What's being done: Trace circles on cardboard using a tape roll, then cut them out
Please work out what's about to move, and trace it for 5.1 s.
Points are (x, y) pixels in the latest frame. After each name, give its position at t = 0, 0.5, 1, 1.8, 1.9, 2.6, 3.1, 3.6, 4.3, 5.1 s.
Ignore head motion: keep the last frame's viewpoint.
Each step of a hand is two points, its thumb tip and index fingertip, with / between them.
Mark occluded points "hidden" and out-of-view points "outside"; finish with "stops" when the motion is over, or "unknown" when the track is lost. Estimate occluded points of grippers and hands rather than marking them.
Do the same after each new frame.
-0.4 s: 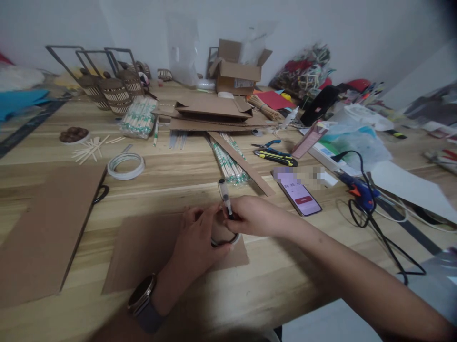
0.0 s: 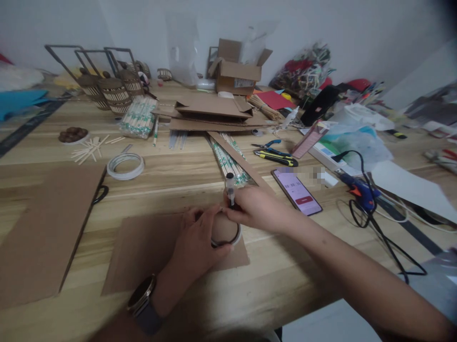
clear pen with black grip: (231, 195) (237, 198) (266, 226) (277, 226) (265, 225) (248, 232) (249, 229) (250, 226) (246, 225) (246, 220)
right hand: (226, 210)/(230, 211) (221, 207)/(225, 208) (240, 220)/(235, 219) (247, 223)/(243, 228) (240, 221)/(236, 221) (228, 223)/(226, 225) (228, 222)/(225, 224) (229, 222)/(228, 225) (223, 224)/(223, 228) (228, 222)/(232, 230)

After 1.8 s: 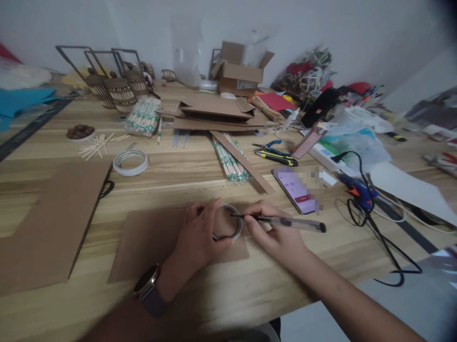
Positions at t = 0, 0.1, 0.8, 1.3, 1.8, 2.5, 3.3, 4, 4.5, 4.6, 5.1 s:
clear pen with black grip: (277, 220) (265, 220) (249, 227) (249, 224) (251, 221) (247, 221) (247, 215) (249, 203) (251, 198) (272, 187) (244, 209)
right hand: (248, 217)/(244, 222) (241, 216)/(237, 216) (230, 218)/(227, 220) (230, 218)/(227, 219) (231, 217)/(230, 220) (225, 219)/(225, 223) (229, 217)/(233, 225) (231, 207)/(237, 216) (240, 206)/(247, 214) (250, 195)/(254, 202) (229, 220)/(235, 226)

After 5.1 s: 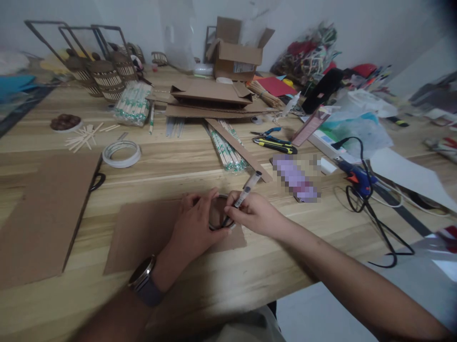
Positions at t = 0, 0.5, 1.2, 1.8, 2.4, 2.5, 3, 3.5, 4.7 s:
clear pen with black grip: (241, 199) (255, 207) (298, 202) (288, 209) (300, 205) (300, 204) (248, 223) (276, 215) (274, 216)
thin white tape roll: (222, 213) (223, 213) (269, 193) (258, 202) (271, 195) (270, 195) (227, 221) stops
small rectangular cardboard sheet: (176, 231) (176, 231) (176, 231) (176, 231) (202, 230) (219, 230) stops
left hand: (223, 228)/(216, 191) (223, 229)/(217, 193) (195, 192)/(200, 184) (187, 257)/(196, 198) (202, 260)/(213, 203) (216, 262)/(224, 203) (231, 250)/(230, 197) (230, 234)/(237, 200) (227, 236)/(226, 198)
right hand: (225, 210)/(231, 215) (235, 197)/(238, 197) (270, 187)/(285, 186) (264, 194)/(275, 194) (277, 190)/(287, 190) (278, 189)/(287, 189) (243, 213)/(241, 216) (268, 205)/(262, 202) (267, 206)/(261, 203)

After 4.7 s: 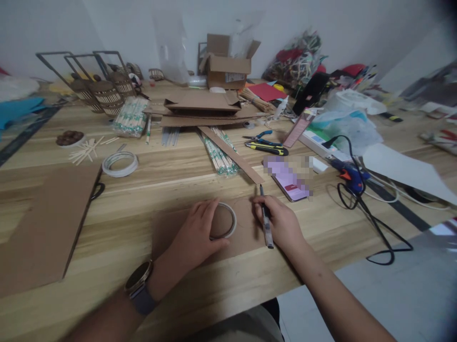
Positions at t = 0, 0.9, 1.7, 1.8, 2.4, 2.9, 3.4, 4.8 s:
clear pen with black grip: (266, 217) (265, 218) (265, 218) (266, 218) (282, 219) (245, 223) (268, 205) (249, 211)
right hand: (259, 207)/(253, 204) (256, 208)/(250, 207) (256, 208)/(250, 207) (256, 208)/(250, 206) (266, 201)/(260, 199) (234, 222)/(229, 215) (244, 202)/(241, 202) (226, 208)/(226, 214)

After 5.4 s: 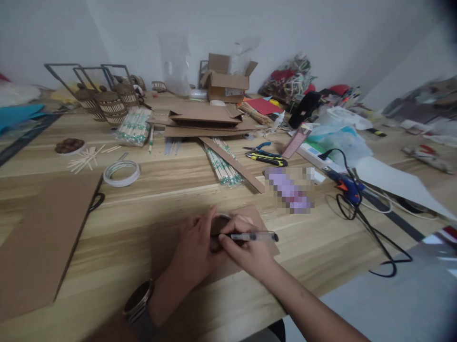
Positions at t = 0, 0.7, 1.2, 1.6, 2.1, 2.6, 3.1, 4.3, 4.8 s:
clear pen with black grip: (245, 237) (246, 235) (244, 232) (245, 230) (244, 229) (244, 226) (243, 222) (231, 212) (235, 202)
right hand: (224, 231)/(225, 240) (224, 230)/(226, 239) (224, 228)/(224, 238) (226, 226)/(226, 236) (226, 227)/(226, 237) (227, 224)/(229, 234) (229, 221)/(231, 232) (220, 219)/(228, 228) (224, 214)/(234, 223)

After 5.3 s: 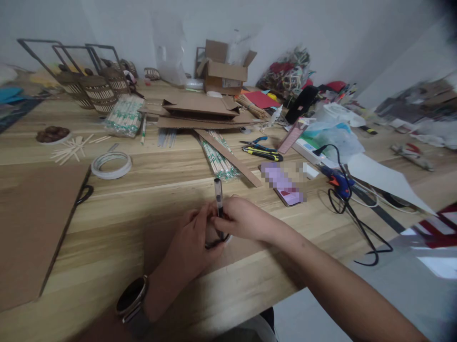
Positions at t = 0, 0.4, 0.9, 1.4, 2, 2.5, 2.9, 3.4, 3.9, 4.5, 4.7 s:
clear pen with black grip: (220, 208) (219, 204) (222, 199) (219, 204) (220, 204) (247, 201) (241, 221) (251, 222) (243, 229) (242, 199) (230, 202)
right hand: (216, 219)/(220, 227) (212, 216)/(217, 225) (217, 213)/(223, 219) (216, 219)/(222, 224) (216, 220)/(223, 226) (229, 208)/(229, 211) (221, 225)/(219, 226) (229, 218)/(227, 221) (222, 224)/(220, 225) (225, 211)/(228, 214) (218, 215)/(223, 220)

